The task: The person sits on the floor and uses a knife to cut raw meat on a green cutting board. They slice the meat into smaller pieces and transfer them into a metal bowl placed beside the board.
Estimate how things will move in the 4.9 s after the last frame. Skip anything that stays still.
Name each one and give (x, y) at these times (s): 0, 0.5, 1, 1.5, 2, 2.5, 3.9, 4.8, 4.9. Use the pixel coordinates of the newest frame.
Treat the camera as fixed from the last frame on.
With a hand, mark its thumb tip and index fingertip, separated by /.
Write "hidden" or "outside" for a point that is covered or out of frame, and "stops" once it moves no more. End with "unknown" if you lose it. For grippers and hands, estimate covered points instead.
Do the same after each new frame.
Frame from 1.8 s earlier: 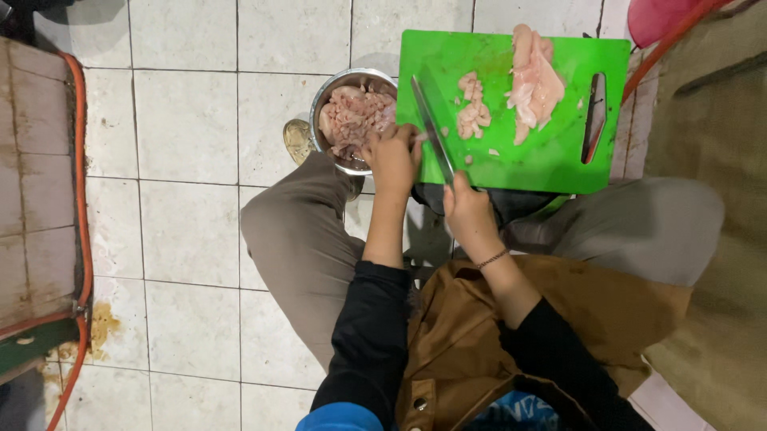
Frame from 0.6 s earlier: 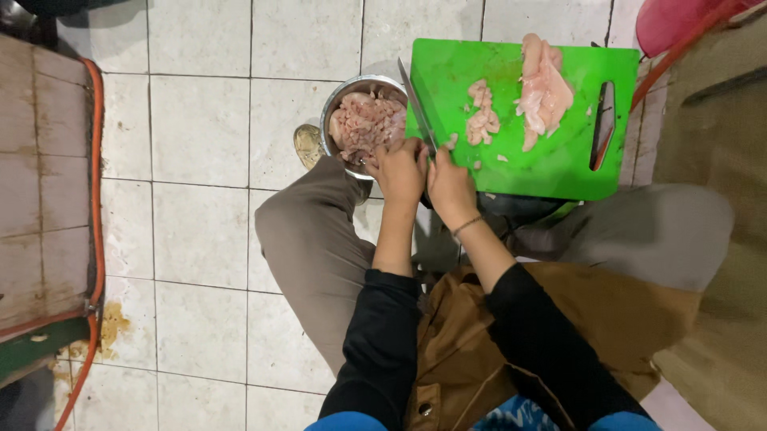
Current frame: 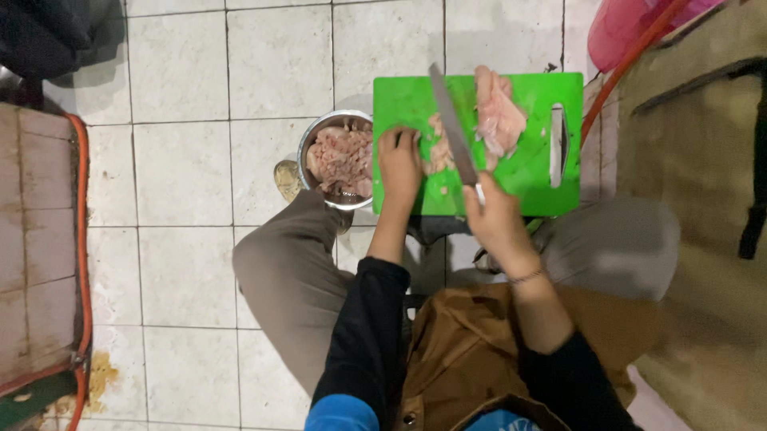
large steel kitchen knife: (459, 144) (540, 121) (544, 124) (625, 117) (623, 118) (518, 140) (438, 156) (436, 164) (434, 162)
short piece of raw meat: hidden hidden hidden hidden (453, 119) (426, 163) stops
left hand: (414, 133)/(412, 132) (474, 174)/(464, 157) (348, 134)/(348, 126) (489, 125)/(473, 109) (463, 108)/(452, 113) (425, 141)/(422, 138) (425, 160)/(422, 154) stops
right hand: (464, 192)/(471, 183) (530, 166)/(523, 172) (533, 168)/(524, 174) (598, 163)/(588, 165) (594, 163)/(581, 167) (513, 183)/(514, 193) (449, 201)/(454, 192) (444, 211)/(451, 203) (444, 209)/(450, 202)

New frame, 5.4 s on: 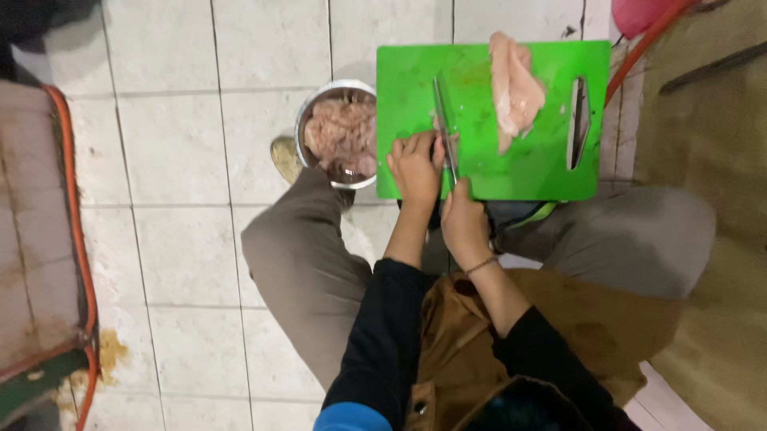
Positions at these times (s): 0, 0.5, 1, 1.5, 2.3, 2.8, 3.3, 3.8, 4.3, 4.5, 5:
large steel kitchen knife: (446, 140) (525, 109) (539, 123) (459, 158) (459, 139) (434, 112) (440, 135) (425, 109) (481, 121) (498, 116) (540, 114)
short piece of raw meat: (441, 139) (445, 140) (465, 140) (449, 144) (437, 149) (439, 149) (434, 151) (429, 148) (445, 148) hidden hidden
left hand: (438, 139)/(436, 133) (465, 155)/(435, 136) (460, 148)/(461, 135) (444, 154)/(439, 136) (440, 149)/(437, 137) (434, 151)/(430, 143) (427, 152)/(425, 141) (426, 153)/(423, 145) (454, 159)/(432, 131) (480, 153)/(461, 122) (353, 124)/(353, 116)
right hand: (452, 190)/(460, 179) (510, 163)/(516, 155) (529, 172)/(533, 165) (467, 209)/(472, 200) (464, 191)/(473, 182) (439, 167)/(446, 163) (447, 184)/(453, 181) (431, 158)/(439, 153) (481, 170)/(489, 167) (496, 167)/(500, 166) (532, 156)/(526, 160)

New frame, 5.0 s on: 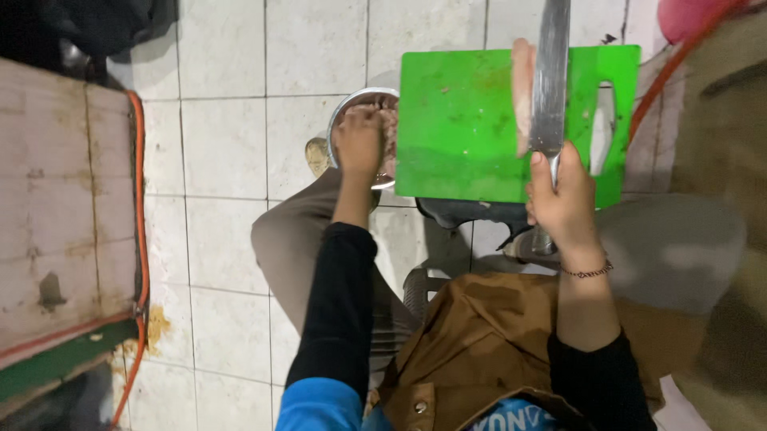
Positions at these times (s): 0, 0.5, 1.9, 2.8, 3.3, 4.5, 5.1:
large steel kitchen knife: (549, 114) outside (523, 116) (485, 113) (547, 108) (491, 150) (467, 159)
long strip of raw meat: (521, 96) (522, 84) (456, 42) (453, 127) (471, 125) (462, 137) (456, 134)
thin scrap of raw meat: hidden hidden hidden hidden hidden (490, 87) (418, 98)
left hand: (379, 126)/(379, 118) (539, 92)/(508, 84) (460, 10)/(473, 13) (447, 132)/(438, 139) (477, 81)/(478, 81) (451, 91)/(449, 83) (417, 99)/(415, 101)
right hand: (540, 155)/(535, 159) (758, 155)/(755, 162) (524, 161)/(524, 157) (490, 159)/(498, 159) (534, 155)/(541, 161) (492, 196)/(500, 198) (476, 207)/(483, 206)

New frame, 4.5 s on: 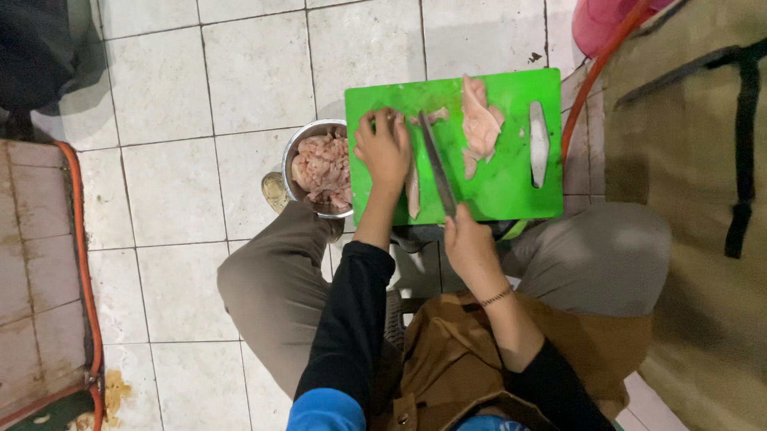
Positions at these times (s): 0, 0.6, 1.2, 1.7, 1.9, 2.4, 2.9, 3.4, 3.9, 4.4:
large steel kitchen knife: (440, 176) (418, 186) (414, 199) (376, 172) (384, 178) (386, 207) (395, 196) (460, 165) (465, 162) (418, 178)
thin scrap of raw meat: (431, 116) (364, 133) (377, 175) (378, 175) (378, 179) (370, 185) (359, 179) hidden hidden hidden
left hand: (395, 122)/(393, 115) (363, 133)/(362, 134) (370, 188)/(367, 182) (377, 183)/(374, 177) (376, 184)/(373, 177) (369, 193)/(365, 186) (361, 185)/(354, 180) (375, 173)/(375, 166) (313, 167)/(315, 157) (389, 162)/(388, 151)
right hand: (447, 220)/(454, 220) (433, 232)/(439, 230) (428, 244)/(435, 240) (398, 215)/(404, 205) (402, 222)/(407, 212) (404, 249)/(411, 238) (412, 241)/(418, 234) (453, 216)/(469, 201) (467, 213)/(468, 211) (425, 229)/(434, 220)

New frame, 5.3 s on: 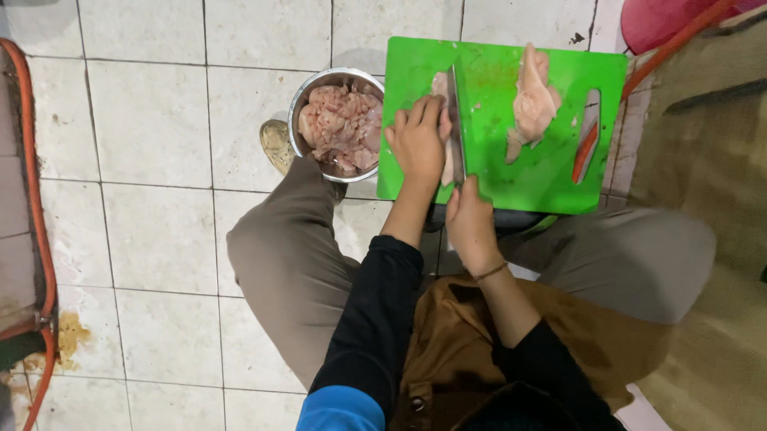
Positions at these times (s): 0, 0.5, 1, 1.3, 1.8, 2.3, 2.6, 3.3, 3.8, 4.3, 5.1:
large steel kitchen knife: (457, 136) (458, 140) (457, 118) (455, 116) (457, 111) (456, 104) (496, 118) (454, 131) (448, 128) (449, 130) (570, 197)
long strip of raw meat: (447, 129) (447, 130) (447, 125) (447, 127) (444, 125) (443, 123) (448, 122) (445, 124) (457, 114) (457, 113) (452, 120)
left hand: (446, 112)/(441, 98) (444, 113)/(441, 99) (445, 114)/(441, 99) (441, 115)/(440, 101) (457, 146)/(439, 125) (450, 150)/(444, 132) (456, 160)/(440, 146) (426, 126)/(420, 119) (439, 96)/(434, 84) (441, 95)/(438, 85) (452, 103)/(432, 95)
right hand: (461, 189)/(464, 186) (460, 193)/(465, 190) (459, 174)/(466, 166) (459, 173)/(467, 164) (462, 165)/(471, 154) (459, 158)/(468, 153) (485, 165)/(490, 169) (451, 187)/(461, 176) (445, 183)/(455, 175) (441, 180)/(449, 173) (551, 235)/(544, 241)

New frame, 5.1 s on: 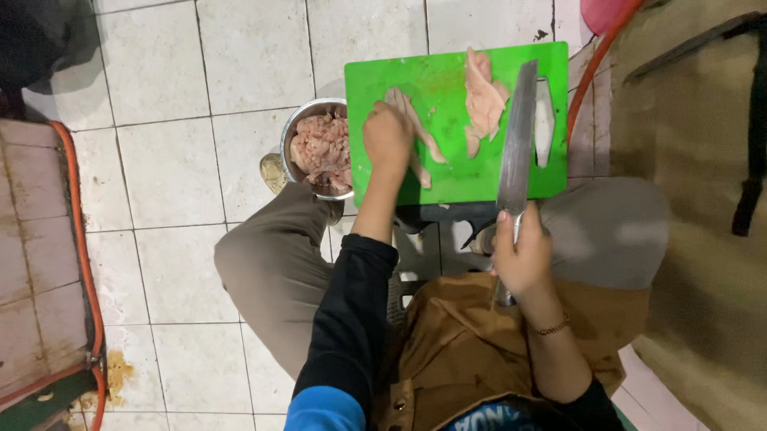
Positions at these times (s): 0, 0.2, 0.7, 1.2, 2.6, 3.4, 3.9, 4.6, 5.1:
large steel kitchen knife: (514, 180) (511, 184) (519, 181) (513, 179) (441, 147) (429, 156) (429, 157) (421, 152) (424, 168)
long strip of raw meat: (413, 129) (414, 130) (422, 128) (338, 120) (393, 146) (391, 147) stops
left hand: (409, 114)/(391, 110) (404, 112)/(390, 118) (424, 118)/(411, 122) (351, 110)/(342, 105) (426, 132)/(426, 126) (417, 140)/(415, 133) (416, 141)/(414, 131) (406, 141)/(406, 134) (406, 139)/(406, 133)
right hand: (502, 217)/(500, 225) (504, 218)/(500, 222) (510, 217)/(501, 218) (507, 216)/(500, 214) (448, 194)/(456, 184) (436, 207)/(445, 197) (439, 206)/(447, 196) (427, 199)/(437, 190) (434, 219)/(442, 211)

